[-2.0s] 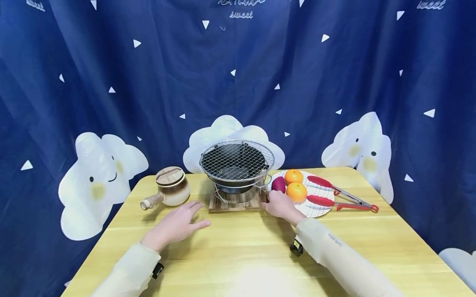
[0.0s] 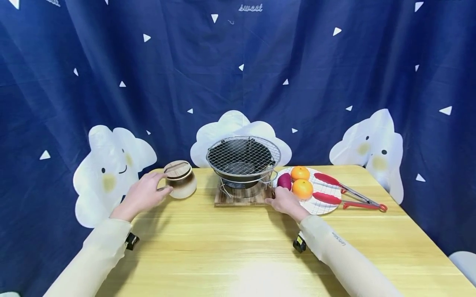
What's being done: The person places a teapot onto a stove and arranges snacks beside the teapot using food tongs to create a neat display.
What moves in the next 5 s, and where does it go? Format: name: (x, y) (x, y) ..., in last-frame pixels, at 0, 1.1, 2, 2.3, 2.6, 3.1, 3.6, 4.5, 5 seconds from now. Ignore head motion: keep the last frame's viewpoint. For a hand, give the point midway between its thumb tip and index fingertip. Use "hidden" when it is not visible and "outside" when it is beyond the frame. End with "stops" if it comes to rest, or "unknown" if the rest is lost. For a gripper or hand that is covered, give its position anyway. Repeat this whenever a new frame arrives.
left hand: (167, 181) (159, 187) (164, 193) stops

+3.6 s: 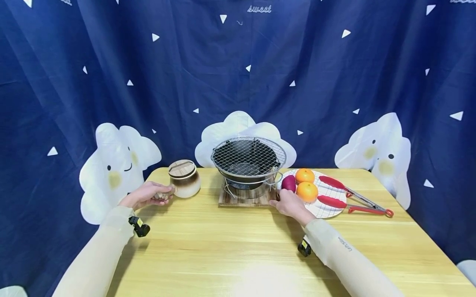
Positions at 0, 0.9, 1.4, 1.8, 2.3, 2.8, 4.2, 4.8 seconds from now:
ceramic teapot with wooden lid and side handle: (184, 179) (185, 179) (185, 178) (185, 178) (184, 175) (187, 165) (192, 139) (204, 130)
left hand: (169, 192) (170, 191) (170, 191) (169, 190) (169, 186) (170, 177) (176, 148) (187, 139)

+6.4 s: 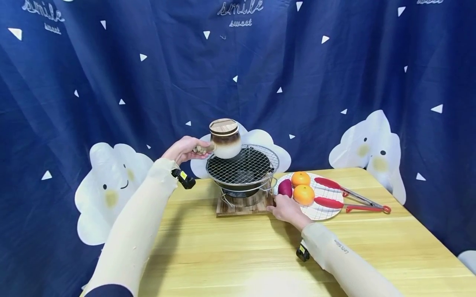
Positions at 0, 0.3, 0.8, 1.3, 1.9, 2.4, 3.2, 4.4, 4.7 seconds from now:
left hand: (209, 146) (211, 146) (213, 147) (215, 148) (214, 147) (210, 143) (195, 143) (189, 175) (191, 181)

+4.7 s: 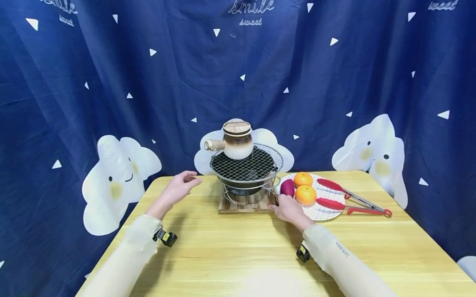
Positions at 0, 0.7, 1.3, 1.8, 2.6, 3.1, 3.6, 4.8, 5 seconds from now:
left hand: (197, 177) (206, 190) (216, 197) (219, 200) stops
right hand: (271, 208) (272, 207) (272, 207) (272, 208) (271, 207) (271, 207) (273, 204) (303, 198) (310, 197)

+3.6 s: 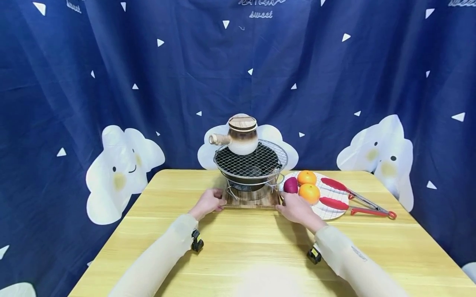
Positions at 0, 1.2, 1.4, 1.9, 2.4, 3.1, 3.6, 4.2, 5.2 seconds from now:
right hand: (277, 201) (308, 197) (315, 197) (333, 194) (349, 196) (357, 202) (357, 204) (354, 205) (353, 205)

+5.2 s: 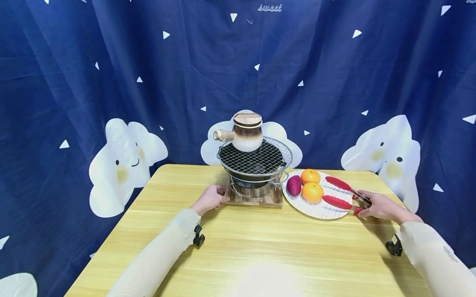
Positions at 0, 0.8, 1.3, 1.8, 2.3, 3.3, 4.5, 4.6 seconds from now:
red and steel food tongs: (358, 201) (361, 198) (357, 197) (354, 198) (350, 199) (346, 197) (353, 196) (353, 195)
right hand: (357, 205) (359, 204) (355, 204) (353, 201) (351, 201) (347, 200) (352, 199) (353, 198)

